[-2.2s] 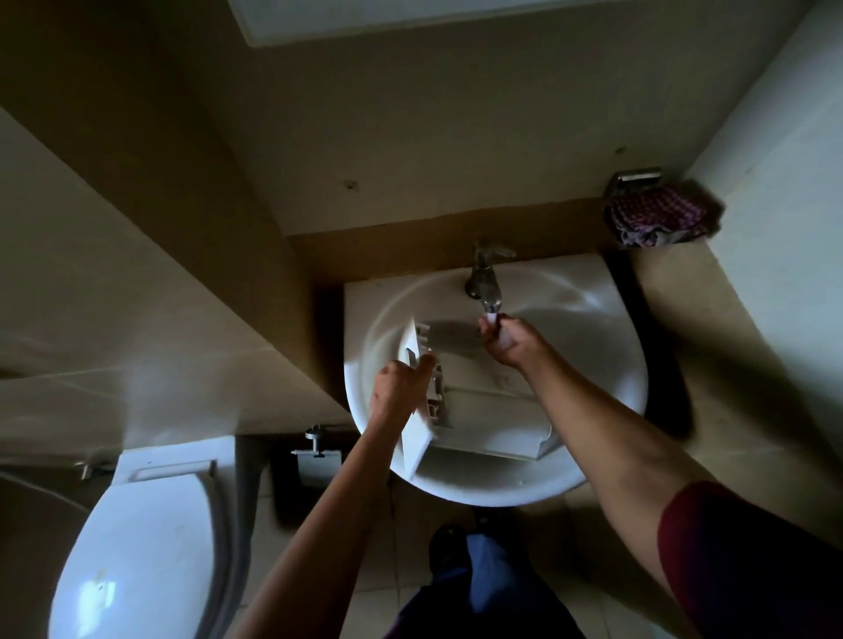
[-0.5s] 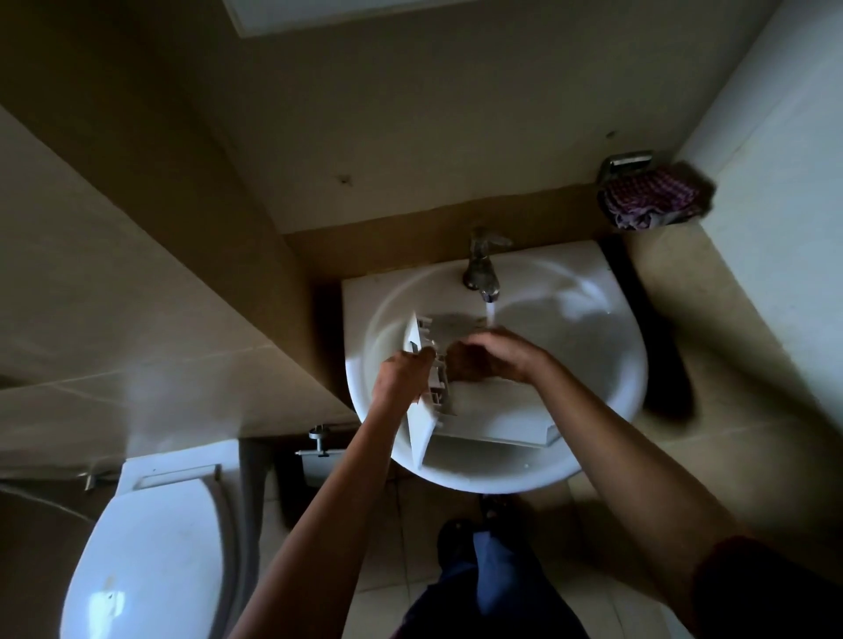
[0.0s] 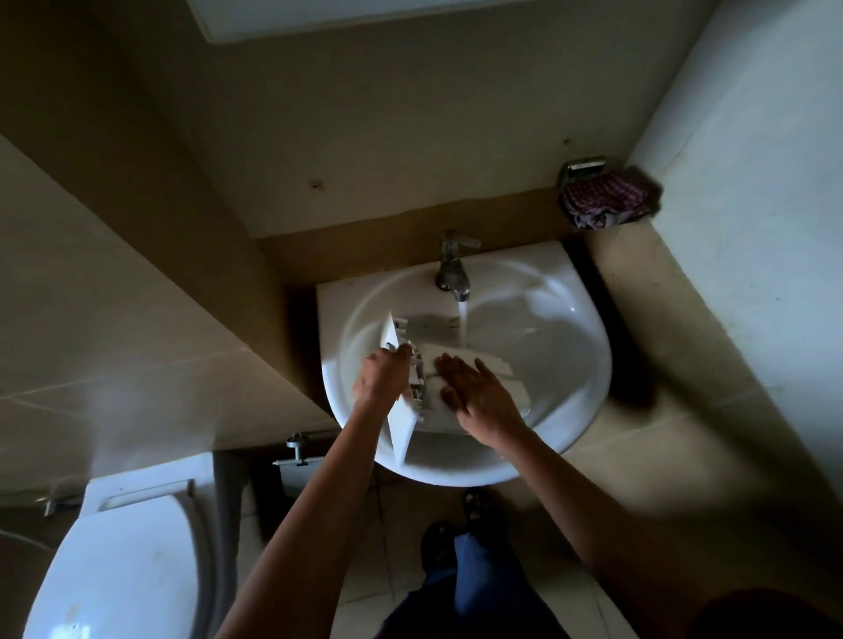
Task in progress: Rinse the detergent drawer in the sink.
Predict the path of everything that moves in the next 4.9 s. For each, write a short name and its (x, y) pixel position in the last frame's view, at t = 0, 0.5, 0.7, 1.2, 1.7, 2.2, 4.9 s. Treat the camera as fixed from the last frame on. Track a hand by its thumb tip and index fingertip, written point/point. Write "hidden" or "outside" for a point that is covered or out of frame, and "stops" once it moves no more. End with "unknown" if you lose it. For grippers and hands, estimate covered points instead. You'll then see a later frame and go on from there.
white plastic detergent drawer: (450, 390) (456, 394) (454, 395) (459, 393) (466, 393) (470, 370) hidden
left hand: (400, 348)/(403, 365) (412, 351)/(414, 365) (405, 356)/(408, 359) (415, 341)/(411, 367) (411, 340)/(414, 366) (423, 308)/(418, 331) unknown
right hand: (443, 386)/(438, 361) (457, 322)/(453, 322) (463, 308)/(455, 302) (456, 368)/(438, 371) (509, 354)/(512, 354) (510, 353)/(518, 358) (443, 338)/(437, 318)

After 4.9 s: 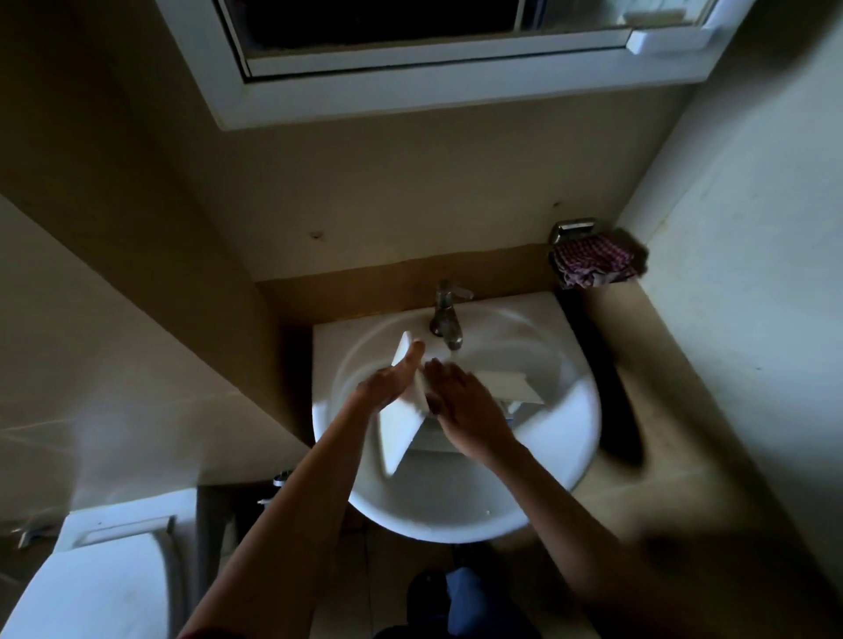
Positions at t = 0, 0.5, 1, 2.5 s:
white plastic detergent drawer: hidden hidden (448, 402) (444, 439)
right hand: (431, 391)/(427, 368) (448, 398)/(444, 362) (521, 395)/(519, 380) (476, 372)/(474, 366)

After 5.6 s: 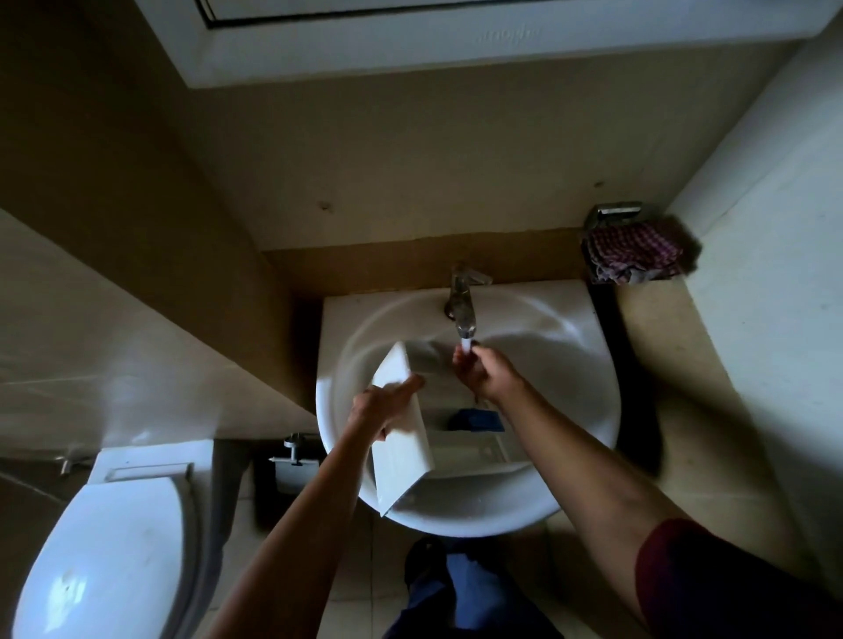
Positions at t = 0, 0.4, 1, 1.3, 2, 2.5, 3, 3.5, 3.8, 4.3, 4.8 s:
white plastic detergent drawer: (448, 430) (445, 436) (439, 433) (460, 430) (472, 420) (471, 410) (478, 410) (487, 404) (489, 405) (505, 383) (500, 402)
left hand: (426, 373)/(398, 405) (426, 374)/(398, 406) (423, 392)/(409, 410) (433, 392)/(419, 414) (416, 400)/(429, 422) (432, 386)/(435, 403) (457, 385)/(441, 393) (469, 353)/(460, 370) (472, 362)/(477, 367) (423, 382)/(425, 385) (453, 387)/(442, 386)
right hand: (467, 350)/(459, 348) (441, 375)/(429, 389) (424, 442)/(408, 422) (447, 434)/(443, 423) (543, 363)/(543, 354) (540, 338)/(533, 352) (544, 337)/(535, 346) (530, 331)/(509, 319) (523, 342)/(515, 351) (569, 354)/(566, 352) (571, 363)/(558, 361)

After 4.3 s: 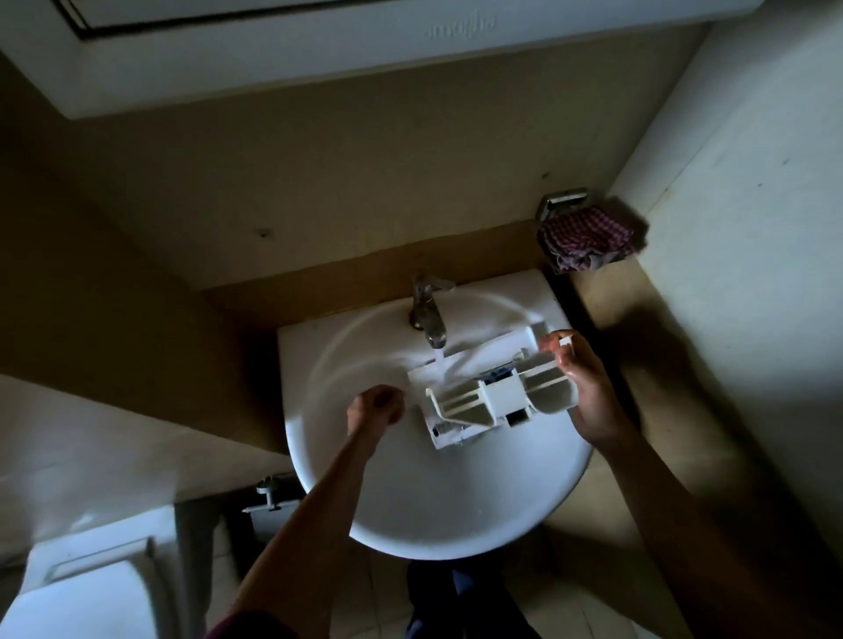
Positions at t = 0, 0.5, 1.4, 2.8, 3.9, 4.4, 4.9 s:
white plastic detergent drawer: (490, 390) (485, 408) (479, 402) (478, 411) (451, 441) (454, 437) (432, 442)
left hand: (401, 399)/(402, 402) (433, 400)/(420, 400) (436, 388)/(426, 379) (408, 374)/(406, 384) (413, 357)/(426, 371) (437, 379)/(439, 392) (423, 376)/(419, 378)
right hand: (549, 351)/(544, 349) (554, 361)/(538, 359) (544, 343)/(533, 352) (569, 423)/(557, 415) (461, 353)/(461, 371) (483, 376)/(479, 371) (458, 363)/(457, 365)

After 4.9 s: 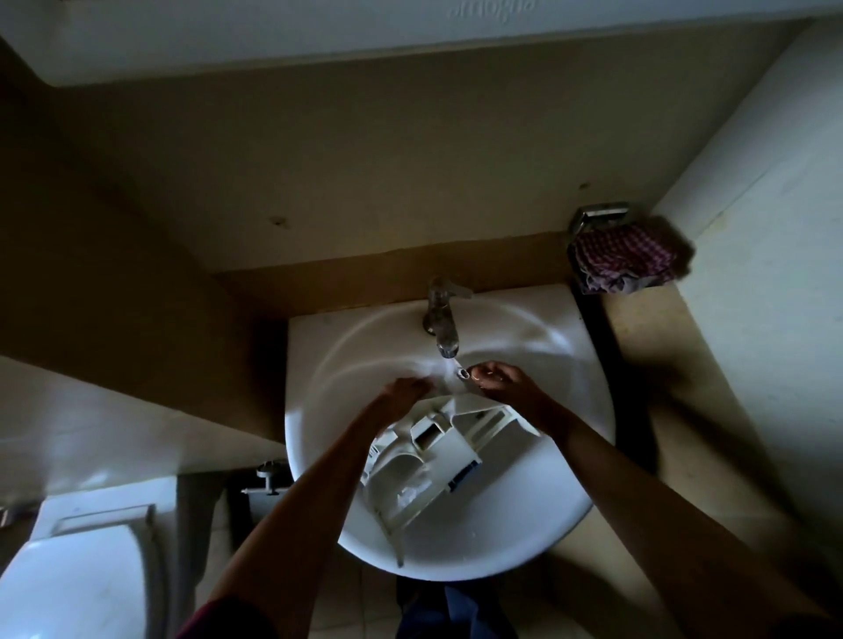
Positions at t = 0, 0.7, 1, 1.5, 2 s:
left hand: (430, 384)/(427, 385) (430, 380)/(425, 392) (421, 385)/(422, 399) (441, 383)/(432, 394) (411, 398)/(409, 395)
right hand: (467, 376)/(467, 378) (452, 380)/(462, 383) (458, 381)/(465, 382) (457, 371)/(452, 385) (490, 383)/(483, 397)

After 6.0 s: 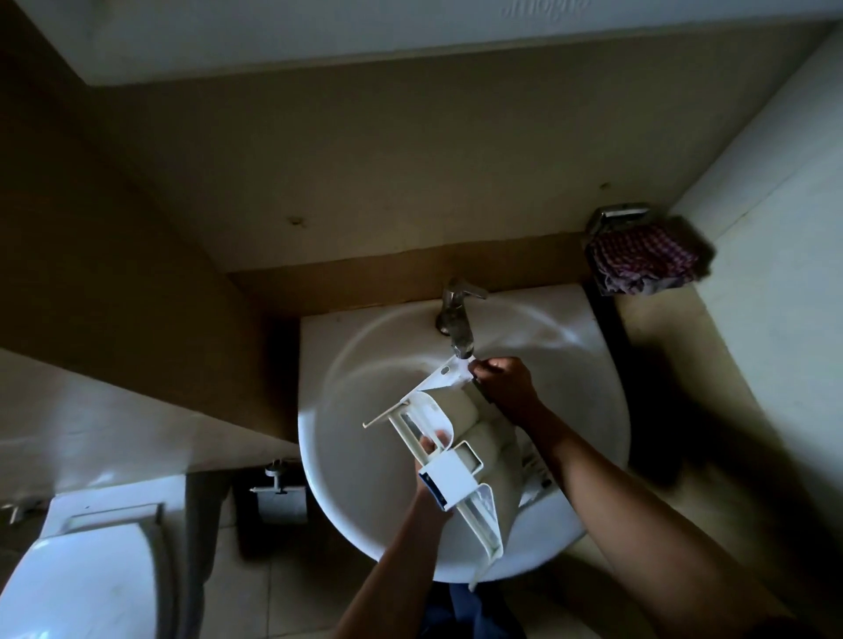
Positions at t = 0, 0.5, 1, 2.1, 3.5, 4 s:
white plastic detergent drawer: (461, 455) (426, 460) (432, 469) (402, 436) (412, 432) (375, 430)
right hand: (471, 362)/(476, 389) (451, 367)/(448, 373) (457, 372)/(454, 381) (425, 332)/(429, 347) (493, 397)/(483, 404) (444, 391)/(441, 397)

